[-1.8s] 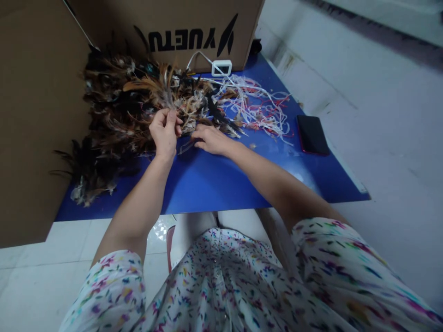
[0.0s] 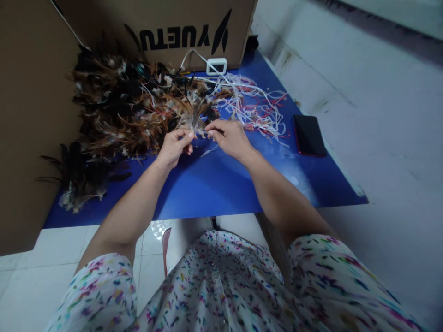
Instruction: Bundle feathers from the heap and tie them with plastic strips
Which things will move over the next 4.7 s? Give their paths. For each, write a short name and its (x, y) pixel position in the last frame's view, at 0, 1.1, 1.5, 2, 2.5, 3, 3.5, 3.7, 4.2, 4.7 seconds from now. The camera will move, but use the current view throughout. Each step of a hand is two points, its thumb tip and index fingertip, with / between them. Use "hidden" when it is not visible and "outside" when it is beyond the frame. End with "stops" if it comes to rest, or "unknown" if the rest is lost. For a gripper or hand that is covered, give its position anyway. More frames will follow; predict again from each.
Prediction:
small bunch of brown and grey feathers: (193, 116) (195, 121) (186, 115) (187, 115) (184, 110) (192, 117) (198, 117) (199, 117) (204, 117) (209, 120)
left hand: (199, 132)/(194, 139) (202, 134)/(196, 141) (193, 130)/(190, 136) (193, 130)/(189, 135) (191, 124)/(187, 132) (198, 132)/(193, 139) (202, 133)/(196, 143) (201, 135)/(195, 145) (198, 142)/(194, 147) (202, 144)/(199, 150)
right hand: (209, 132)/(203, 134) (207, 136)/(199, 138) (213, 134)/(206, 134) (219, 127)/(210, 121) (208, 142)/(204, 142) (199, 138)/(197, 134) (200, 134)/(199, 139) (201, 135)/(199, 141) (198, 139)/(194, 143) (200, 139)/(197, 142)

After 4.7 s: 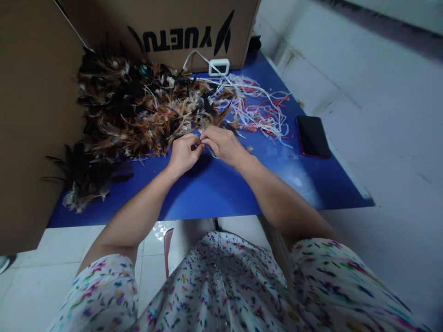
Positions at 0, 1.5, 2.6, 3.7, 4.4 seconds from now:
small bunch of brown and grey feathers: (211, 121) (208, 128) (207, 133) (209, 140) (209, 147)
left hand: (204, 145)/(201, 151) (207, 137)/(199, 137) (211, 135)/(201, 139) (215, 143)/(205, 143) (216, 147)/(208, 148)
right hand: (202, 140)/(200, 143) (204, 137)/(205, 136) (205, 133)/(205, 137) (213, 140)/(208, 142) (212, 143)/(205, 144)

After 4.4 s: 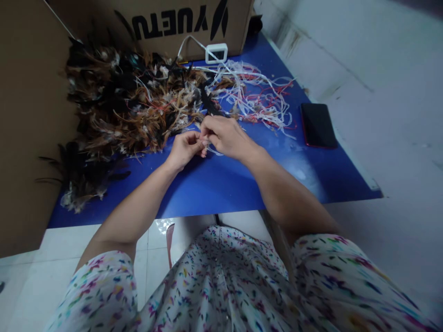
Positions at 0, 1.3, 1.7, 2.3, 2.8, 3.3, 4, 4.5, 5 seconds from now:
short white plastic strip: (215, 151) (218, 151) (217, 151) (217, 150) (216, 150) (215, 151) (214, 152) (211, 158) (210, 160)
left hand: (214, 141)/(205, 142) (211, 135)/(203, 139) (208, 137)/(202, 139) (205, 141)/(202, 140) (204, 141)/(196, 136) (207, 140)/(195, 135) (206, 136)/(190, 131) stops
right hand: (210, 137)/(201, 139) (210, 136)/(206, 139) (208, 139)/(205, 141) (207, 141)/(204, 144) (210, 137)/(201, 138) (207, 140)/(202, 139) (203, 139)/(204, 133) (203, 139)/(205, 131) (204, 138)/(207, 130)

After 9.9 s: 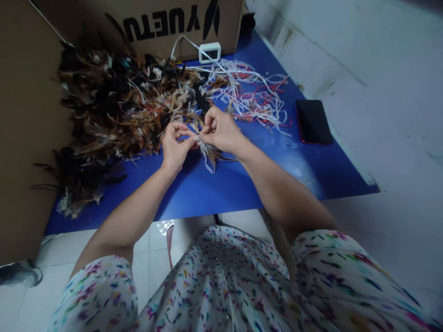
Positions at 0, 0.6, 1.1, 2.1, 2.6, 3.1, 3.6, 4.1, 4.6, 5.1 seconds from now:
small bunch of brown and grey feathers: (208, 150) (211, 145) (211, 142) (211, 141) (210, 146) (211, 149) (204, 129) (189, 114) (192, 120) (201, 117)
short white plastic strip: (206, 160) (206, 158) (205, 154) (203, 151) (203, 156) (204, 159) (206, 152) stops
left hand: (203, 136)/(184, 130) (201, 136)/(183, 130) (199, 134)/(182, 130) (197, 133)/(183, 130) (206, 140)/(195, 131) (207, 136)/(197, 136) (193, 128)/(186, 132) (180, 124)/(177, 129) (184, 125)/(181, 132) (197, 129)/(190, 135)

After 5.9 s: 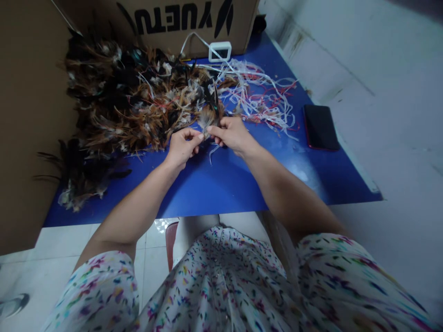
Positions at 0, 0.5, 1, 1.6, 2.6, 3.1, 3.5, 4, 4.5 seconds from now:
small bunch of brown and grey feathers: (208, 118) (206, 124) (205, 122) (211, 118) (192, 104) (193, 103) (200, 107) (212, 112) (211, 112)
left hand: (207, 134)/(201, 138) (203, 132)/(197, 132) (205, 128)/(200, 134) (210, 131)/(206, 136) (197, 116)/(194, 126) (197, 117)/(194, 127) (204, 121)/(200, 130) (214, 131)/(208, 138) (211, 127)/(204, 136)
right hand: (206, 128)/(213, 133) (202, 136)/(212, 128) (209, 122)/(216, 117) (207, 123)/(211, 114) (209, 146)/(210, 147) (214, 135)/(214, 137) (211, 122)/(216, 115) (206, 110)/(213, 120) (208, 118)/(217, 123)

